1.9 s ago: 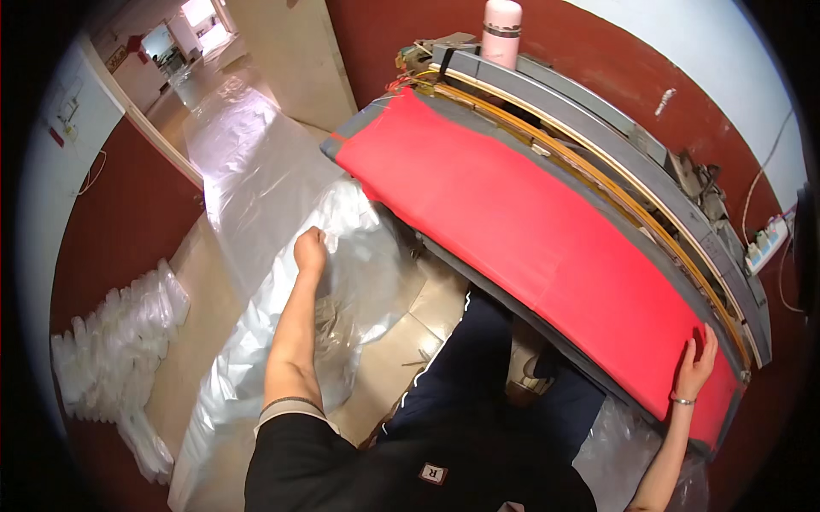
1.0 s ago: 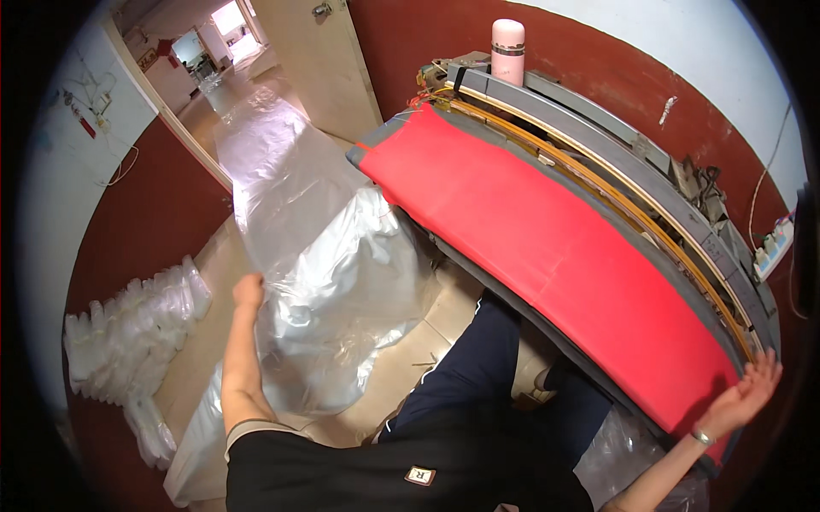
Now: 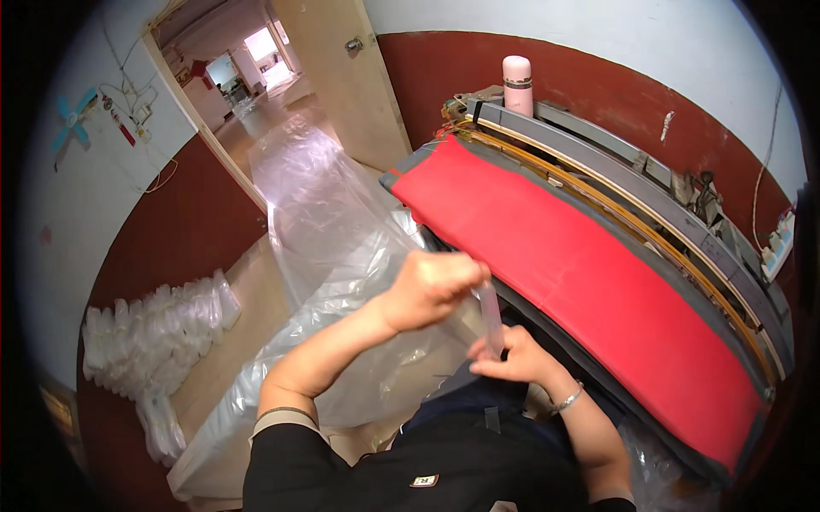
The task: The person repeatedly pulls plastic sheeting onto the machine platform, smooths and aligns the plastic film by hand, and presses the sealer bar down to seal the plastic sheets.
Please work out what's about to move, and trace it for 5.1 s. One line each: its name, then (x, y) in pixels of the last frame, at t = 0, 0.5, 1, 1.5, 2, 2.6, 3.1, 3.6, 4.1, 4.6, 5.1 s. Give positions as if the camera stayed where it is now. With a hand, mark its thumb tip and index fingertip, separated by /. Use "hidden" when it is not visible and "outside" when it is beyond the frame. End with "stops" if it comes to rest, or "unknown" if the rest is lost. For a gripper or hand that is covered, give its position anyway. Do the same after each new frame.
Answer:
clear plastic sheeting: (378, 307) (511, 269) (536, 324) (612, 354) (620, 375) (528, 313) (439, 315) (418, 315) (400, 299) (540, 297) (643, 403)
left hand: (463, 286)/(482, 274) (471, 53)/(470, 56) (515, 220)/(501, 193) (504, 200)/(492, 179) (443, 171)/(433, 156) (412, 242)/(403, 215) (261, 374)/(246, 381) (220, 382)/(222, 383) (513, 267)/(516, 261) outside (598, 246)/(601, 241)
right hand: (480, 372)/(480, 355) (692, 371)/(690, 377) unknown

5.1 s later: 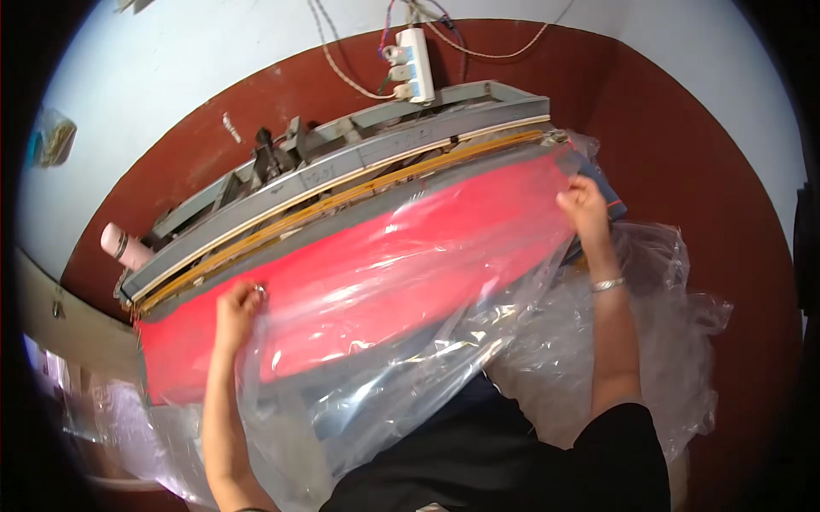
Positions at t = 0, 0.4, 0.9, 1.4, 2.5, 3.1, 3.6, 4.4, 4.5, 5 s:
clear plastic sheeting: (410, 333) (427, 333) (425, 331) (395, 349) (321, 383) (347, 367) (338, 312) (361, 288) (358, 287) (300, 332)
long gray metal sealer bar: (314, 177) (314, 177) (314, 177) (314, 177) (314, 177) (314, 177) (314, 177) (329, 216) (326, 215) (281, 194)
left hand: (249, 292)/(249, 284) (258, 304)/(261, 307) (257, 305)/(258, 309) (261, 332)/(247, 310) (184, 406)/(169, 399) (225, 352)/(213, 334) (127, 320)/(133, 320) (161, 298)/(161, 303) (159, 302)/(158, 305) (144, 323)/(141, 323)
right hand: (569, 194)/(573, 176) (566, 275)/(573, 260) (545, 216)/(560, 212) (543, 196)/(550, 203) (611, 172)/(614, 174) (640, 178)/(636, 179) (606, 144)/(607, 143) (550, 137)/(554, 137) (555, 136)/(558, 135) (355, 178)/(351, 164)

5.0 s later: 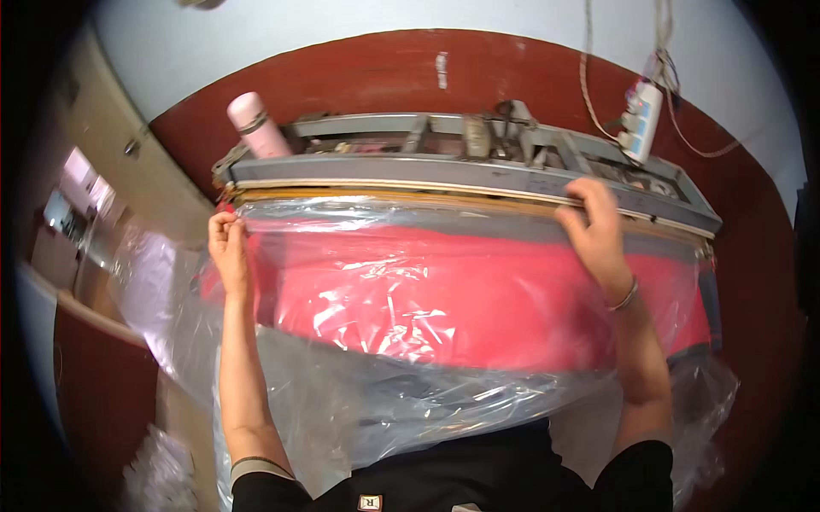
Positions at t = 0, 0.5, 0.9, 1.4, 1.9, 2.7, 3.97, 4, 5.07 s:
clear plastic sheeting: (423, 314) (435, 353) (474, 356) (478, 340) (494, 311) (502, 326) (467, 363) (463, 361) (562, 359)
left hand: (242, 219)/(238, 217) (326, 307)/(312, 276) (402, 324)/(390, 295) (331, 246)/(329, 250) (337, 193)/(335, 199) (383, 228)/(379, 230) (461, 280)/(448, 245) (444, 278)/(426, 240) (630, 373)/(634, 345)
right hand: (577, 208)/(582, 193) (637, 285)/(642, 289) (705, 296)/(706, 303) (696, 274)/(694, 280) (674, 233)/(675, 239) (721, 300)/(719, 306) (514, 258)/(506, 257) (529, 250)/(524, 250) (719, 292)/(717, 300)

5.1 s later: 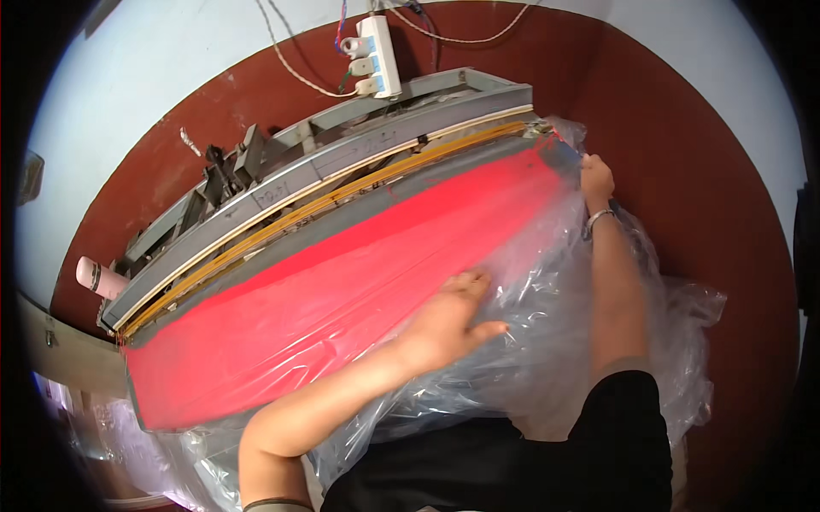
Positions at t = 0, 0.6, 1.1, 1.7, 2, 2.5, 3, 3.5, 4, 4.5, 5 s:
clear plastic sheeting: (423, 326) (379, 359) (286, 424) (310, 363) (309, 361) (328, 354) (345, 318) (335, 309) (302, 341) (297, 367) (324, 361)
long gray metal sealer bar: (279, 191) (279, 191) (279, 191) (279, 191) (279, 191) (279, 191) (279, 191) (290, 219) (228, 221) stops
left hand: (474, 316)/(466, 282) (406, 455)/(410, 443) unknown
right hand: (585, 156)/(589, 164) (584, 153)/(585, 158) (580, 152)/(580, 159) (590, 155)/(592, 164) (592, 155)/(594, 165) (638, 159)/(631, 155) (524, 129)/(525, 135) (531, 129)/(534, 128) (375, 162)/(376, 157) (483, 200)/(491, 201) (581, 189)/(587, 196)

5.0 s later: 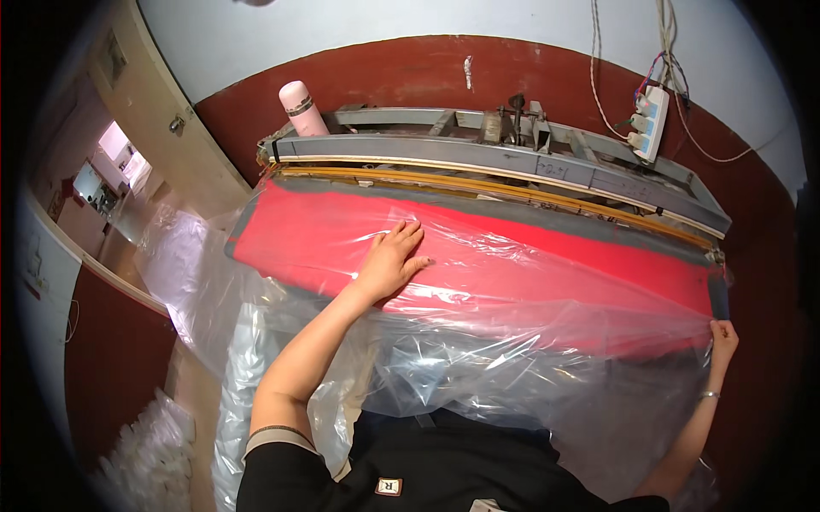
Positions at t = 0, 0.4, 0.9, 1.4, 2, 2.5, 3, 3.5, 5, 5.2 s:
clear plastic sheeting: (474, 320) (478, 310) (501, 291) (490, 288) (492, 316) (475, 324) (439, 315) (422, 299) (525, 344) (506, 341)
long gray metal sealer bar: (502, 159) (502, 159) (507, 168) (497, 191) (501, 159) stops
left hand: (427, 261)/(420, 229) (388, 202)/(383, 203) (361, 171)/(361, 179) (341, 179)/(340, 177) (426, 231)/(424, 220) (449, 233)/(441, 235) (425, 247)/(421, 236) (292, 274)/(288, 264) (542, 417)/(556, 391) (388, 364)/(412, 335)
right hand: (715, 323)/(716, 331) (724, 311)/(722, 321) (689, 237)/(688, 242) (694, 242)/(695, 245) (735, 337)/(735, 344) (629, 252)/(630, 235) (441, 252)/(437, 255) (620, 236)/(613, 240) (728, 299)/(727, 308) (728, 297)/(727, 304)

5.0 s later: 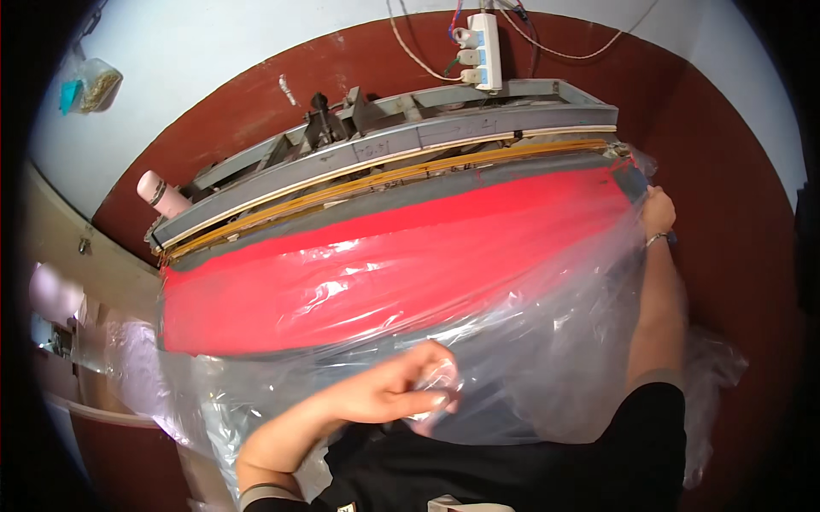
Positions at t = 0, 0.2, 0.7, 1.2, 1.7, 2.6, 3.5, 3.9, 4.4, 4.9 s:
clear plastic sheeting: (429, 326) (404, 332) (366, 338) (350, 336) (368, 333) (412, 275) (338, 307) (340, 329) (368, 328) (372, 319)
long gray metal sealer bar: (365, 150) (365, 150) (365, 150) (365, 150) (365, 150) (369, 167) (315, 167) stops
left hand: (444, 405)/(454, 371) (291, 398)/(298, 364) (275, 397)/(283, 384) (178, 346)/(168, 344) (255, 288)/(249, 272) (200, 245)/(202, 251) (165, 281)/(162, 280) (242, 321)/(228, 298) (300, 297)/(275, 266) (265, 253)/(261, 253)
right hand: (652, 186)/(655, 195) (651, 184)/(653, 192) (652, 184)/(655, 192) (654, 185)/(655, 191) (667, 189)/(663, 195) (603, 141)/(604, 148) (432, 157)/(432, 144) (557, 221)/(566, 224) (633, 225)/(641, 232) (636, 215)/(643, 223)

